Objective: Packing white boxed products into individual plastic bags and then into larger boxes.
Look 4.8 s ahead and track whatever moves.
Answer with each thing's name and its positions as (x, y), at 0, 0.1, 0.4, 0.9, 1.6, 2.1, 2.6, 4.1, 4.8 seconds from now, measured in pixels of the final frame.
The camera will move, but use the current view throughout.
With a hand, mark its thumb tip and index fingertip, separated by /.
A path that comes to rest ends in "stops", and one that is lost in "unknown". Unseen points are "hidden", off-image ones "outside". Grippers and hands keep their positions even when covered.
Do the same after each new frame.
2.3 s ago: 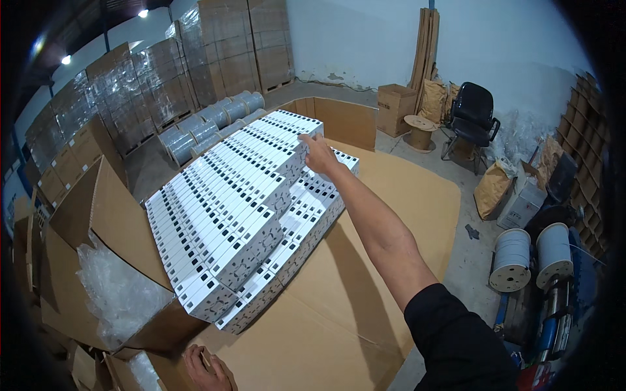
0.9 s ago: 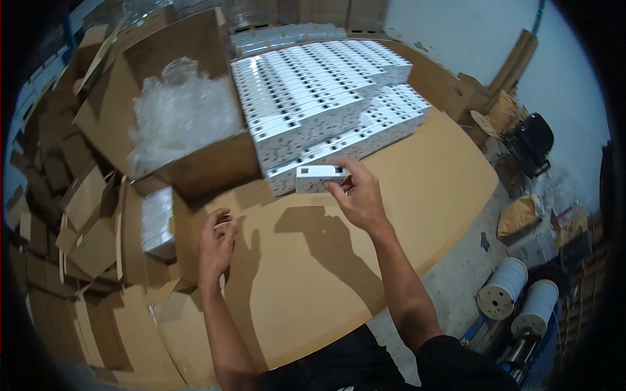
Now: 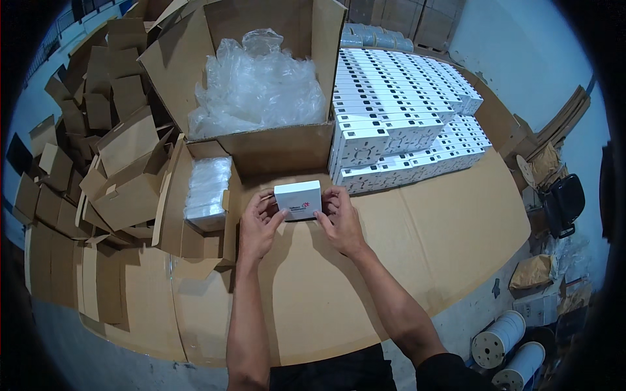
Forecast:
clear plastic bag: (262, 42) (262, 42) (262, 42) (262, 42) (265, 46) (268, 16) (301, 149) (313, 270) (326, 282)
left hand: (285, 211)/(275, 192) (285, 216)/(277, 196) (285, 218)/(278, 198) (269, 184)/(267, 174) (258, 51)/(256, 46) (254, 20)/(248, 16) (277, 153)/(259, 141) (290, 245)/(285, 237) (312, 268)/(303, 241)
right hand: (317, 213)/(322, 196) (318, 213)/(325, 192) (319, 216)/(324, 190) (333, 243)/(333, 218) (329, 249)/(332, 224) (328, 248)/(332, 223) (335, 234)/(337, 218) (329, 266)/(327, 232) (340, 254)/(346, 250)

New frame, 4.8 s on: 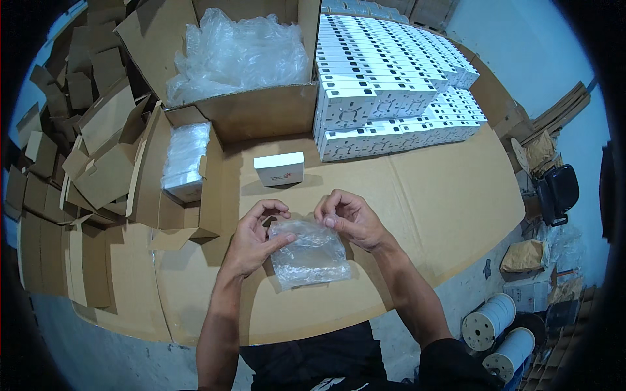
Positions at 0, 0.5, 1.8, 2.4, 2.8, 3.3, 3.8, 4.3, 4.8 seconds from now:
small white box with red logo: (280, 169) (280, 169) (280, 169) (280, 169) (280, 169) (280, 169) (280, 169) (282, 163) (284, 148)
clear plastic bag: (308, 252) (299, 225) (296, 229) (289, 230) (292, 232) (291, 222) (288, 217) (286, 218) (276, 218)
left hand: (294, 238)/(284, 208) (282, 222)/(271, 201) (303, 235)/(284, 219) (309, 241)/(285, 215) (310, 246)/(286, 212) (302, 249)/(286, 215) (298, 244)/(282, 210) (293, 242)/(277, 207) (283, 243)/(268, 207)
right hand: (323, 222)/(330, 217) (317, 210)/(320, 208) (306, 209)/(304, 193) (297, 214)/(299, 205) (295, 218)/(284, 209) (305, 216)/(276, 178) (324, 154)/(322, 119) (304, 171)/(299, 153) (309, 161)/(319, 151)

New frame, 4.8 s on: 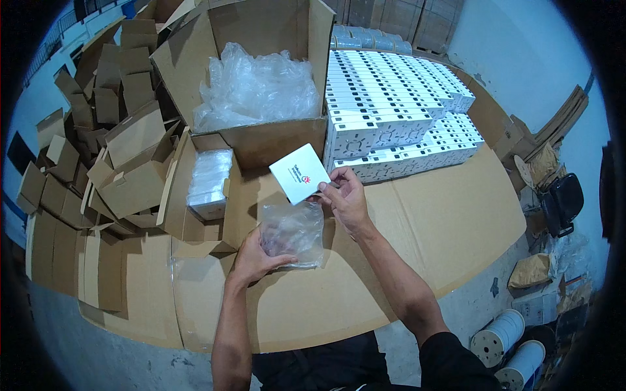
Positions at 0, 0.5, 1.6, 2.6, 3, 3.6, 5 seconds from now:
small white box with red logo: (300, 174) (298, 202) (299, 222) (307, 214) (306, 218) (304, 217) (308, 214)
clear plastic bag: (292, 235) (292, 236) (297, 220) (305, 210) stops
left hand: (297, 259)/(284, 227) (296, 248)/(281, 222) (274, 212)/(277, 204) (295, 210)/(290, 197) (290, 211)/(292, 207) (285, 205)/(284, 210) (303, 228)/(305, 223)
right hand: (322, 186)/(331, 178) (321, 194)/(325, 187) (313, 195)/(306, 202) (322, 204)/(314, 197) (321, 206)/(315, 203) (320, 205)/(319, 207) (318, 217)/(312, 206)

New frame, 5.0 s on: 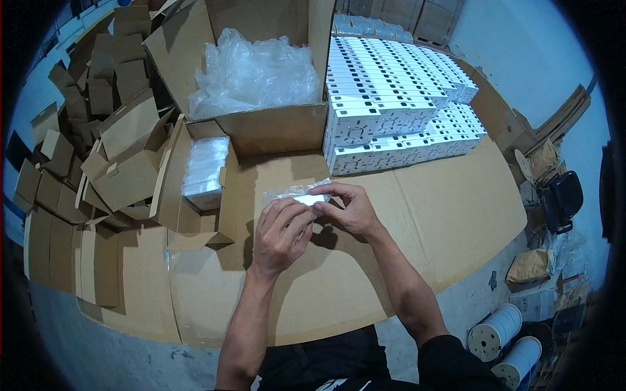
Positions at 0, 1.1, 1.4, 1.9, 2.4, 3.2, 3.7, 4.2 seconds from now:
small white box with red logo: (307, 203) (301, 201) (299, 168) (218, 171) (204, 191) (204, 203) stops
clear plastic bag: (303, 199) (299, 201) (297, 167) (216, 168) (202, 189) (203, 201) stops
left hand: (302, 218)/(304, 213) (297, 216)/(286, 200) (303, 266)/(279, 235) (298, 260)/(280, 233) (297, 259)/(280, 233) (295, 264)/(280, 241) (290, 231)/(274, 205) (277, 196)/(271, 180)
right hand: (318, 206)/(311, 194) (322, 200)/(319, 189) (324, 176)/(322, 169) (247, 180)/(242, 170) (226, 189)/(221, 177) (219, 207)/(219, 187) (347, 209)/(342, 184) (459, 118)/(458, 108)

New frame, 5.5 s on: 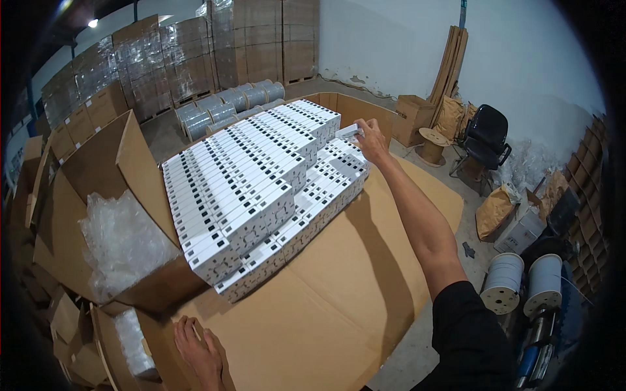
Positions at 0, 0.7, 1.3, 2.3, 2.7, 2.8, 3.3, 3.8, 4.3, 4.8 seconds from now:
small white box with red logo: (348, 133) (289, 269) (195, 335) (202, 329) (199, 333) stops
clear plastic bag: hidden hidden hidden hidden hidden hidden hidden (119, 195) (105, 199) (234, 354)
left hand: (204, 334)/(192, 322) (208, 333)/(200, 323) (184, 330)/(195, 322) (207, 339)/(194, 325) (181, 333)/(178, 320) (172, 334)/(174, 322) (125, 222)/(121, 221) (125, 197)/(118, 193) (103, 219)/(98, 231) (229, 358)/(203, 353)
right hand: (357, 137)/(356, 125) (302, 257)/(299, 242) (221, 333)/(213, 324) (233, 324)/(226, 307) (248, 334)/(239, 314) (251, 337)/(244, 316) (250, 338)/(244, 315) (246, 339)/(241, 317) (245, 336)/(240, 316) (249, 356)/(236, 336)

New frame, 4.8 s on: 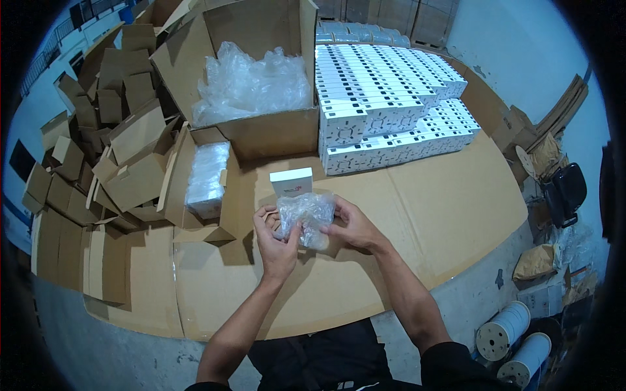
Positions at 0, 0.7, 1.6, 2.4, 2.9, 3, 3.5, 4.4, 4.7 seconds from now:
clear plastic bag: (305, 219) (312, 218) (310, 223) (308, 224) (315, 217) stops
left hand: (298, 221)/(276, 207) (287, 217)/(284, 214) (285, 216)/(281, 211) (287, 217)/(286, 222) (302, 232)/(290, 220) (304, 237)/(293, 224) (284, 224)/(281, 221) (286, 224)/(288, 225) (285, 224)/(287, 225)
right hand: (319, 227)/(315, 205) (330, 200)/(321, 203) (325, 201)/(322, 207) (328, 199)/(326, 205) (339, 190)/(334, 201) stops

